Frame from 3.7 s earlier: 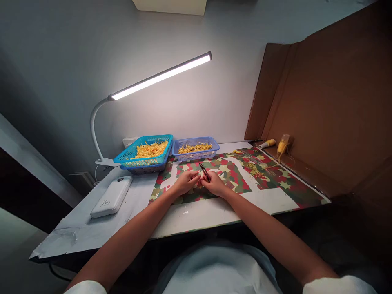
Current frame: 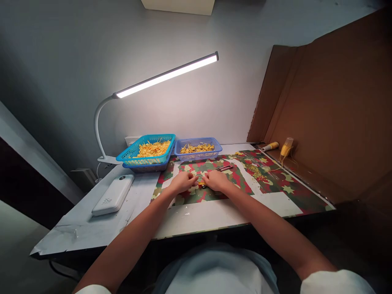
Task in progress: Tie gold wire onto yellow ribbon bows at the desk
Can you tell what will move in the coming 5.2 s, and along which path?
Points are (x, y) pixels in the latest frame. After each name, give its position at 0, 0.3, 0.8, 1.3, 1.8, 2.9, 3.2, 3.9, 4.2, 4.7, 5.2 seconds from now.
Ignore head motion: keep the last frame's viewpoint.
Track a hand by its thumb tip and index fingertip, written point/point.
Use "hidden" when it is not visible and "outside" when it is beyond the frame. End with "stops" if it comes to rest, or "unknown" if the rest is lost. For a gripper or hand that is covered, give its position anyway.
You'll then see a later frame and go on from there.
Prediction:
yellow ribbon bow with gold wire: (201, 184) (200, 185) (201, 174) (202, 171) (203, 172) (203, 172) (204, 172) (204, 172) (203, 174) stops
left hand: (198, 178)/(192, 186) (200, 183)/(194, 187) (199, 172)/(197, 176) (199, 173)/(196, 178) (201, 175)/(198, 179) (200, 172)/(198, 178) (199, 174)/(199, 178) (200, 175)/(199, 179) (200, 175)/(198, 179) (200, 176)/(197, 181) (200, 175)/(195, 182)

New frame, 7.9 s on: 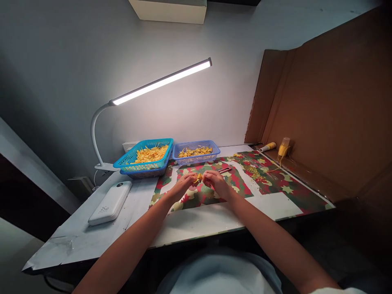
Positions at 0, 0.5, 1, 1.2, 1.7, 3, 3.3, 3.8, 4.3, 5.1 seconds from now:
small dark thread snips: (225, 171) (225, 171) (225, 171) (222, 171) (223, 171) (208, 178) (211, 169) (207, 176) (214, 170) (217, 168)
left hand: (197, 179)/(196, 184) (196, 177)/(195, 176) (200, 182)/(201, 185) (200, 182)/(201, 185) (201, 181)/(200, 183) (202, 181)/(201, 184) (201, 179)/(200, 183) (203, 185)/(197, 183) (202, 181)/(195, 180) (199, 180)/(197, 179)
right hand: (204, 175)/(206, 182) (203, 176)/(206, 180) (208, 174)/(207, 177) (220, 173)/(219, 170) (221, 170)/(221, 173) (205, 180)/(206, 182) (210, 173)/(213, 177) (200, 183)/(202, 180) (204, 174)/(208, 177) (206, 174)/(207, 175)

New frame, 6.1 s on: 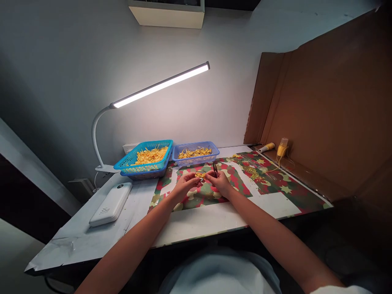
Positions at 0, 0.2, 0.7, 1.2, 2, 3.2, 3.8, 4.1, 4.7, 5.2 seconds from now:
small dark thread snips: (215, 170) (215, 167) (221, 165) (216, 165) (229, 164) (230, 175) stops
yellow ribbon bow with gold wire: (201, 176) (206, 174) (225, 169) (214, 172) (188, 154) hidden hidden hidden hidden hidden
left hand: (200, 178)/(202, 177) (198, 178)/(202, 173) (203, 181)/(203, 180) (212, 183)/(210, 172) (188, 154)/(188, 155) (180, 178)/(181, 176) (184, 175)/(181, 178) (194, 175)/(190, 180) (196, 172)/(197, 179) (200, 179)/(200, 179)
right hand: (204, 175)/(208, 178) (207, 174)/(214, 179) (216, 167)/(220, 174) (209, 172)/(212, 177) (219, 166)/(223, 168) (205, 180)/(206, 183) (208, 177)/(209, 179) (199, 176)/(197, 170) (199, 176)/(199, 178) (200, 176)/(199, 178)

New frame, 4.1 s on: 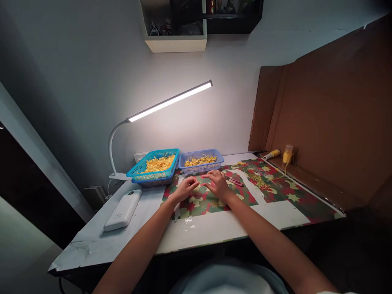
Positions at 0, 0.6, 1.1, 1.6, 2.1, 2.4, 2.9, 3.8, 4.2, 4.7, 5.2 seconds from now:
left hand: (200, 182)/(196, 187) (202, 180)/(203, 187) (205, 186)/(205, 186) (206, 186)/(204, 190) (204, 183)/(201, 187) (200, 184)/(200, 188) (200, 184)/(199, 189) (200, 185)/(199, 188) (202, 183)/(202, 186) (201, 182)/(200, 186) (202, 182)/(201, 182)
right hand: (204, 183)/(202, 178) (205, 184)/(205, 185) (206, 183)/(205, 185) (205, 183)/(203, 183) (201, 185)/(206, 187) (202, 185)/(206, 187) (203, 183)/(206, 186) (202, 185)/(205, 187) (207, 181)/(210, 184) (210, 192)/(212, 192) (202, 187)/(201, 190)

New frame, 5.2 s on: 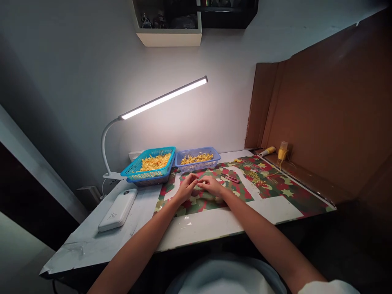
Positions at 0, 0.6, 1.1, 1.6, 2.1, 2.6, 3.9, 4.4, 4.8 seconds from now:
left hand: (199, 180)/(198, 180) (196, 179)/(196, 178) (193, 179)/(194, 179) (207, 183)/(208, 183) (205, 184)/(206, 185) (200, 179)/(200, 184) (190, 178)/(187, 183) (195, 178)/(192, 182) (204, 183)/(203, 187)

